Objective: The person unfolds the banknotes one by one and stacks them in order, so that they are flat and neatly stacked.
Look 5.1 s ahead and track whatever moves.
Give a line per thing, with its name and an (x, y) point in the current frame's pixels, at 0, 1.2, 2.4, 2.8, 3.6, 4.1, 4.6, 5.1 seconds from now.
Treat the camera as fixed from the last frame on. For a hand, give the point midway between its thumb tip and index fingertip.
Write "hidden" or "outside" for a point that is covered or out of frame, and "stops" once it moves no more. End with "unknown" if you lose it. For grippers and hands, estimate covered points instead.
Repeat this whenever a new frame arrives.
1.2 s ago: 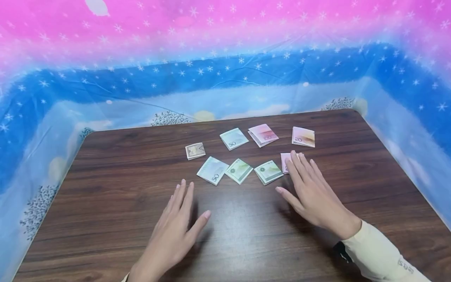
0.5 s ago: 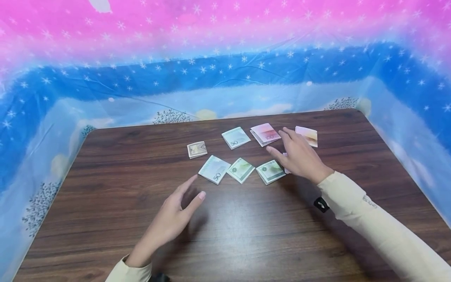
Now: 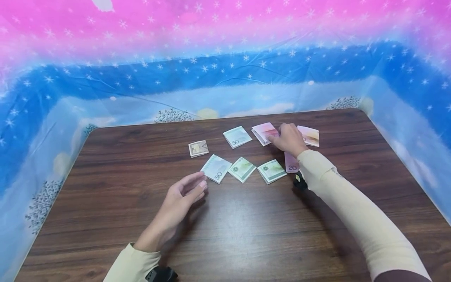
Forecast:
pink 100 banknote: (265, 133) (270, 129) (245, 178) (242, 185) (241, 192) (241, 196) (244, 195) (247, 199)
left hand: (201, 177) (212, 177) (227, 179) (226, 182) (234, 183) (236, 186) (228, 185) (221, 190)
right hand: (268, 139) (274, 129) (254, 180) (251, 186) (238, 192) (235, 196) (249, 193) (258, 192)

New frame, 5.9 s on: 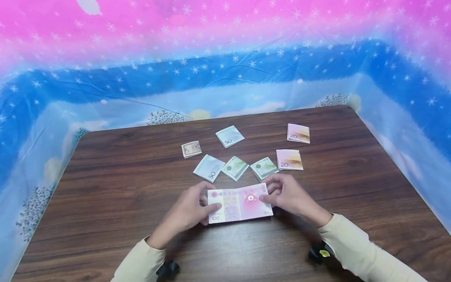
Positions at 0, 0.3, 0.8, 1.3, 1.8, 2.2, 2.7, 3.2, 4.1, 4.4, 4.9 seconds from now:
pink 100 banknote: (240, 204) (241, 209) (241, 209) stops
pale green 50 banknote: (229, 136) (229, 136) (229, 136) (229, 136) (229, 136) (229, 136) (230, 137) (235, 131) (241, 145) (240, 163) (232, 182)
left hand: (215, 196) (217, 202) (216, 197) (211, 193) (208, 193) (209, 193) (210, 193) (209, 194) (211, 183) (212, 179) (217, 181)
right hand: (256, 190) (256, 195) (256, 191) (245, 158) (236, 140) (233, 139) (233, 139) (239, 134) (244, 150) (246, 167) (239, 186)

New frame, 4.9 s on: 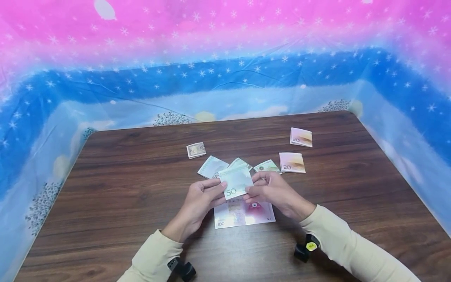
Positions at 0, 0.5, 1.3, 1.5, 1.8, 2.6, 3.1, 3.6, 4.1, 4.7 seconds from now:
pale green 50 banknote: (236, 181) (234, 185) (233, 188) (234, 188) (235, 188) (237, 189) (242, 201) (244, 210) stops
left hand: (221, 181) (221, 182) (230, 183) (230, 184) (227, 180) (216, 184) (215, 195) (217, 203) (218, 193) (212, 182)
right hand: (243, 186) (240, 183) (227, 188) (227, 188) (234, 187) (247, 182) (256, 193) (256, 198) (255, 193) (231, 160)

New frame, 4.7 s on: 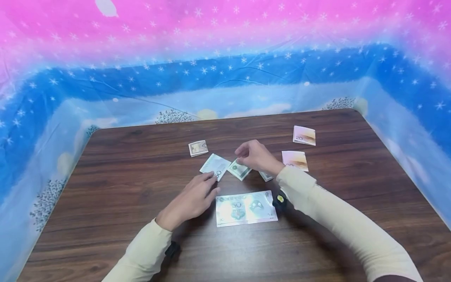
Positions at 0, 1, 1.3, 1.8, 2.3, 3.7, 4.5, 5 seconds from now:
pale green 50 banknote: (215, 167) (219, 160) (219, 159) (226, 157) (227, 169) (234, 180) (241, 183) (243, 191)
left hand: (214, 181) (217, 175) (216, 174) (209, 167) (214, 173) (226, 174) (217, 178) (217, 186)
right hand: (233, 158) (223, 151) (223, 151) (230, 150) (236, 165) (232, 182) (248, 178) (255, 182)

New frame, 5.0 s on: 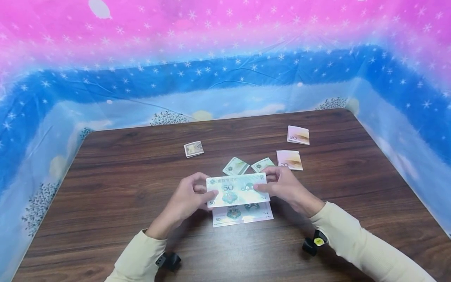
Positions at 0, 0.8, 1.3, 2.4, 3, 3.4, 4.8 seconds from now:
pale green 50 banknote: (238, 190) (241, 207) (242, 208) (243, 213) stops
pink-orange 20 banknote: (290, 160) (290, 160) (290, 160) (289, 161) (292, 161) (297, 157) (240, 189)
left hand: (213, 186) (217, 201) (217, 200) (211, 193) (211, 193) (209, 186) (226, 182)
right hand: (250, 182) (253, 198) (255, 196) (286, 157) (289, 157) (297, 150) (244, 180)

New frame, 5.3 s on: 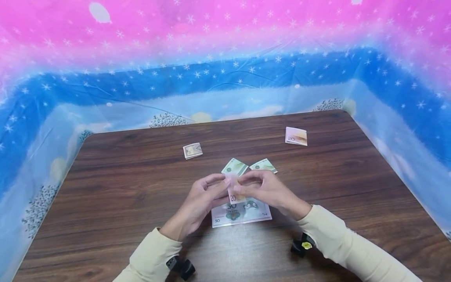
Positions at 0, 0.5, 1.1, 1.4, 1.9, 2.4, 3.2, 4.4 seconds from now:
pink-orange 20 banknote: (235, 189) (233, 192) (234, 190) (238, 189) (238, 199) (240, 208) stops
left hand: (225, 178) (228, 181) (221, 180) (217, 182) (218, 190) (219, 198) (214, 188) (215, 188)
right hand: (231, 183) (226, 187) (238, 183) (245, 181) (249, 189) (249, 196) (279, 155) (297, 137)

